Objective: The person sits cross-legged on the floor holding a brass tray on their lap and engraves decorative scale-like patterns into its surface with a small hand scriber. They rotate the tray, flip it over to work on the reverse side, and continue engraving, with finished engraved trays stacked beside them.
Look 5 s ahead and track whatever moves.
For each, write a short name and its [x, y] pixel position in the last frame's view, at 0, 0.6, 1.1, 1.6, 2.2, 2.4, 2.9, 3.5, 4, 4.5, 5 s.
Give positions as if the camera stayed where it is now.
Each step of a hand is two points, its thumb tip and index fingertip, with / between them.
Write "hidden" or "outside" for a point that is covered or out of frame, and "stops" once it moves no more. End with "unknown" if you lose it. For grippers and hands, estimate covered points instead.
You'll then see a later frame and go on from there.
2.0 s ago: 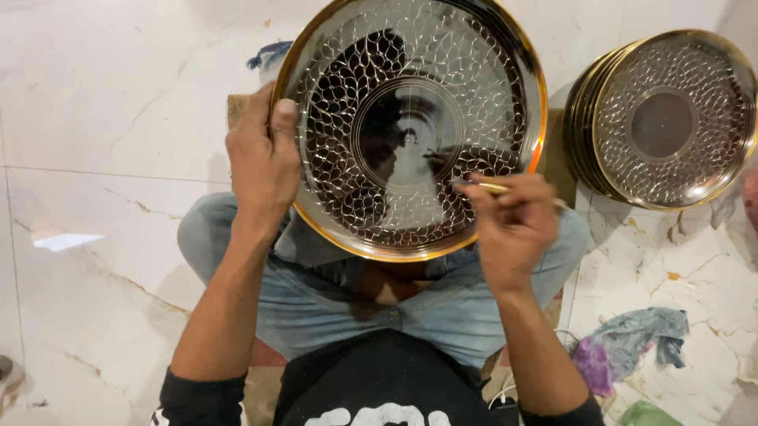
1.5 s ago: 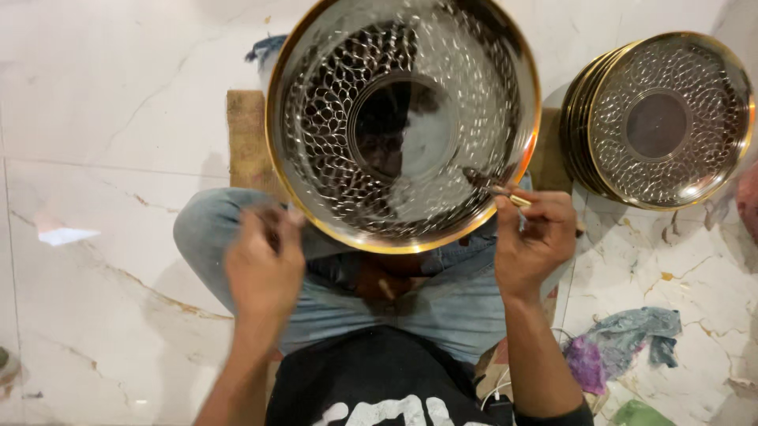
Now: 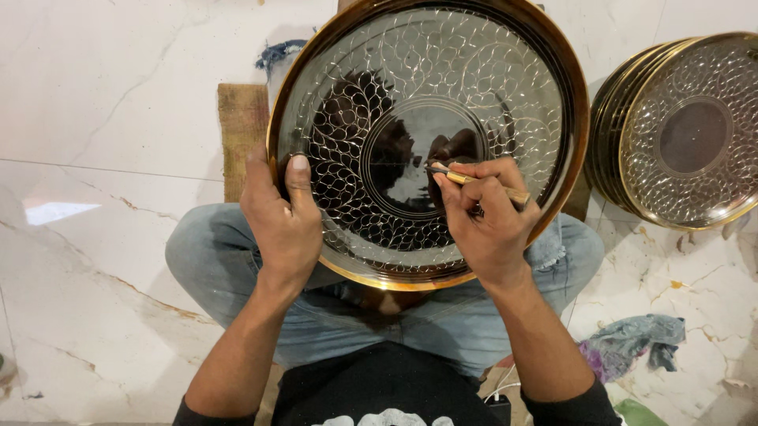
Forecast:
engraved gold-rimmed metal tray: [424, 154] [411, 180] [402, 237] [394, 236] [378, 263] [374, 274] [373, 280] [374, 377] [372, 387] [373, 386] [372, 378]
wooden-handled scriber with brass ferrule: [471, 181] [454, 209] [440, 268] [429, 273] [411, 305] [407, 318] [404, 331] [407, 399] [407, 405] [408, 404] [407, 387]
left hand: [299, 157]/[287, 148] [287, 181]/[276, 163] [282, 238]/[275, 224] [276, 240]/[268, 224] [265, 263]/[256, 244] [262, 279]/[255, 261] [262, 283]/[252, 262] [275, 383]/[267, 368] [274, 397]/[266, 379] [275, 395]/[269, 377] [272, 387]/[261, 368]
right hand: [439, 178]/[462, 198] [424, 201]/[450, 224] [411, 262]/[435, 285] [403, 268]/[427, 293] [386, 300]/[407, 321] [383, 317]/[402, 338] [379, 327]/[397, 347] [384, 389]/[402, 409] [386, 397]/[402, 419] [385, 398]/[404, 420] [385, 376]/[401, 395]

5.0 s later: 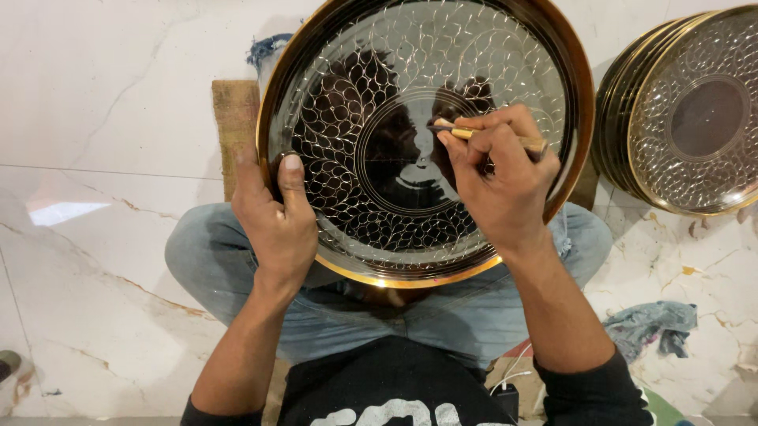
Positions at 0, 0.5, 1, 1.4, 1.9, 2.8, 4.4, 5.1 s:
engraved gold-rimmed metal tray: [423, 150] [418, 146] [414, 139] [416, 134] [414, 133] [417, 122] hidden outside
engraved gold-rimmed metal tray: [708, 118] [708, 118] [708, 118] [708, 118] [708, 118] [708, 118] [739, 70] outside
wooden-handled scriber with brass ferrule: [476, 136] [470, 124] [464, 116] [463, 124] [468, 63] [468, 56] hidden hidden
left hand: [291, 155]/[275, 138] [286, 145]/[278, 142] [276, 132]/[263, 113] [275, 119]/[264, 107] [275, 114]/[266, 108] [274, 97]/[260, 80] unknown
right hand: [442, 133]/[469, 147] [435, 121]/[463, 142] [428, 117]/[459, 138] [427, 122]/[456, 136] [433, 64]/[459, 73] [432, 59]/[465, 80] [658, 114]/[642, 120] outside

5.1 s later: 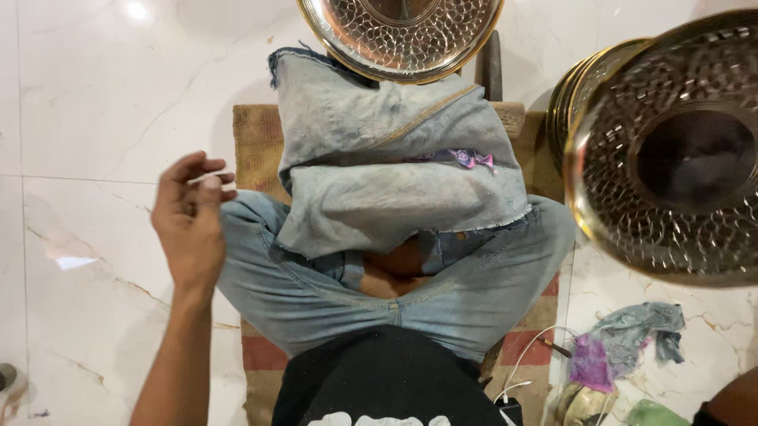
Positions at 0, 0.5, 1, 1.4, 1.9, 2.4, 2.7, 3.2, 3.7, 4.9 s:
engraved gold-rimmed metal tray: [693, 160] [486, 111] [443, 214] [431, 205] [436, 176] [433, 113] [436, 113] [436, 126] [452, 151] [447, 114]
wooden-handled scriber with brass ferrule: hidden hidden hidden [592, 229] [629, 233] [503, 181] [500, 177] [513, 204] hidden [518, 194]
left hand: [214, 175]/[206, 152] [348, 141]/[343, 116] [362, 215]/[371, 184] [364, 223]/[374, 196] [359, 182]/[359, 149] [337, 112]/[353, 91] [338, 113]/[353, 90] [358, 133]/[361, 102] [362, 152]/[370, 135] [363, 121]/[362, 87]
right hand: [745, 174]/[723, 184] [593, 177]/[575, 192] [553, 204]/[588, 183] [529, 218]/[548, 203] [584, 226]/[634, 231] [471, 188]/[510, 160] [476, 165]/[488, 153] [481, 188]/[487, 166] [499, 215]/[502, 190] [496, 187]/[501, 157]

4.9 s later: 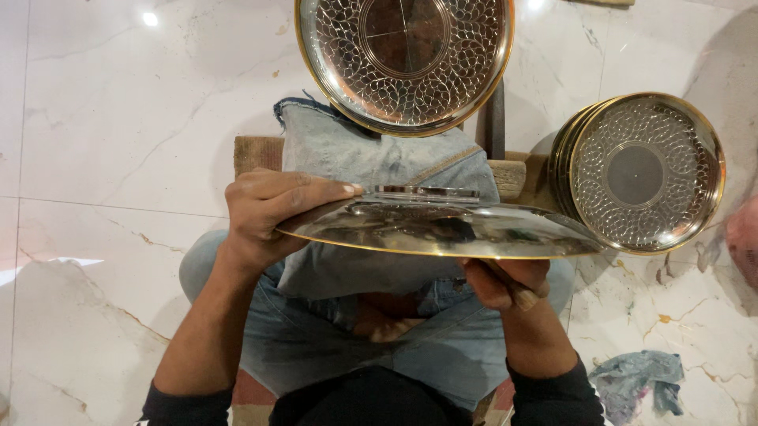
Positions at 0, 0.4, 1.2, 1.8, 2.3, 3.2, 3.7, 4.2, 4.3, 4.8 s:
engraved gold-rimmed metal tray: [436, 225] [436, 224] [414, 174] [395, 175] [393, 172] [396, 166] [400, 159] [399, 151] [399, 152] [394, 140]
wooden-handled scriber with brass ferrule: [512, 285] [510, 284] [534, 233] [452, 139] [433, 134] [438, 136] [440, 143] [434, 150] [434, 153] [429, 149]
left hand: [348, 219]/[348, 187] [350, 218]/[351, 188] [321, 114]/[321, 119] [311, 151]/[275, 113] [304, 172]/[282, 148] [303, 164]/[289, 139] [303, 156]/[291, 131] [300, 147]/[287, 122] [300, 147]/[288, 121] [297, 136]/[284, 111]
right hand: [489, 274]/[495, 242] [490, 276]/[497, 241] [499, 226]/[533, 232] [418, 140]/[431, 133] [407, 131]/[427, 140] [412, 136]/[435, 150] [415, 144]/[437, 158] [411, 153]/[433, 164] [410, 155]/[433, 167] [406, 150]/[424, 158]

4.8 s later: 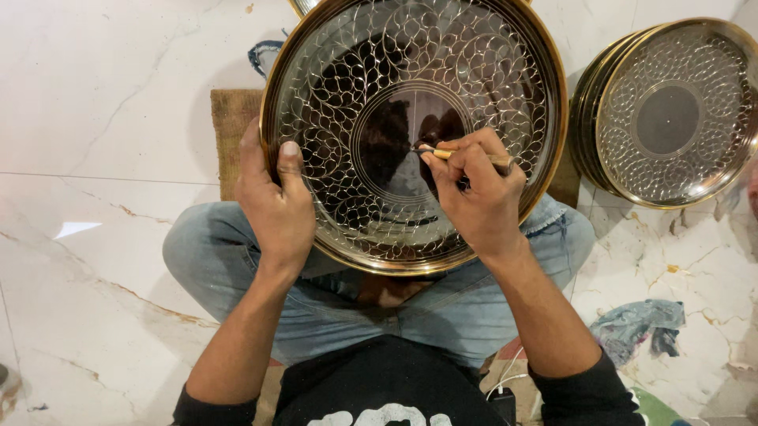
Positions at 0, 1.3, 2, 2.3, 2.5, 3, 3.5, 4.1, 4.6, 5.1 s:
engraved gold-rimmed metal tray: [411, 142] [406, 105] [412, 133] [412, 138] [408, 151] [417, 138] [409, 130] [409, 136] [412, 139] [417, 142]
wooden-handled scriber with brass ferrule: [456, 156] [442, 151] [585, 220] [573, 220] [535, 216] [475, 175] [448, 148] [447, 157] [449, 166] [450, 187]
left hand: [290, 143]/[270, 111] [291, 99]/[272, 67] [265, 154]/[266, 161] [346, 274]/[325, 271] [287, 190]/[261, 182] [288, 126]/[280, 102] [296, 113]/[276, 86] [300, 119]/[280, 93] [306, 123]/[287, 98] [310, 128]/[291, 103]
right hand: [426, 156]/[450, 167] [415, 155]/[440, 166] [551, 206]/[585, 226] [545, 209]/[572, 228] [514, 205]/[533, 224] [450, 176]/[468, 182] [421, 148]/[440, 158] [421, 155]/[442, 169] [423, 163]/[443, 177] [426, 184]/[445, 197]

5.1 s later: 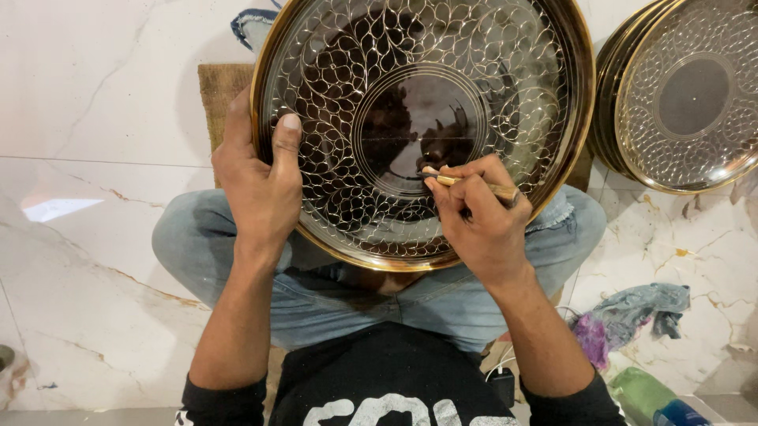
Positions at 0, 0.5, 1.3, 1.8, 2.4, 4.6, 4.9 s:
engraved gold-rimmed metal tray: [420, 130] [424, 132] [421, 136] [418, 139] [420, 140] hidden [443, 45]
engraved gold-rimmed metal tray: [694, 96] [694, 96] [694, 96] [694, 96] [694, 96] [720, 127] [710, 173]
wooden-handled scriber with brass ferrule: [458, 183] [459, 200] [475, 89] [472, 99] [471, 120] [685, 237] [715, 281]
right hand: [430, 180]/[451, 195] [432, 201]/[455, 219] [441, 85]/[470, 101] [437, 96]/[465, 115] [437, 118]/[463, 134] [709, 191]/[679, 214] [732, 255]/[726, 266]

